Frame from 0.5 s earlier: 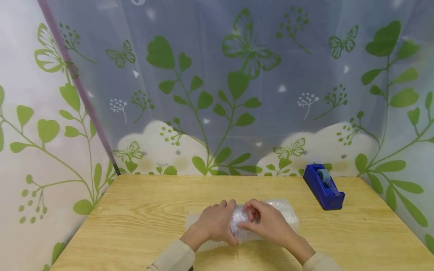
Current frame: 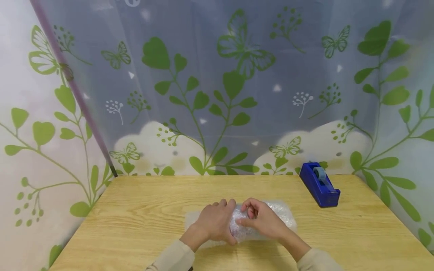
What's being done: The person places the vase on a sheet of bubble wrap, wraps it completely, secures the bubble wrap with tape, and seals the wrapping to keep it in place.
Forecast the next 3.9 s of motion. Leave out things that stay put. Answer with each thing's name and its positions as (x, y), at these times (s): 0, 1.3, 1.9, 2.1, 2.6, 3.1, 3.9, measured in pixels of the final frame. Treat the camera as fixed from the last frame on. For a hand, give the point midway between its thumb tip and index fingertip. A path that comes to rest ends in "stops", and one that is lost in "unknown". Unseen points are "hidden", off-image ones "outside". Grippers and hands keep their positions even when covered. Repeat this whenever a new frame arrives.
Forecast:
bubble-wrapped vase: (241, 224) (240, 223) (241, 223) (241, 223) (233, 222) (232, 219) hidden
left hand: (234, 222) (235, 216) (237, 205) (237, 204) (229, 208) (224, 207) unknown
right hand: (239, 212) (243, 208) (249, 230) (249, 236) (248, 221) (244, 210) unknown

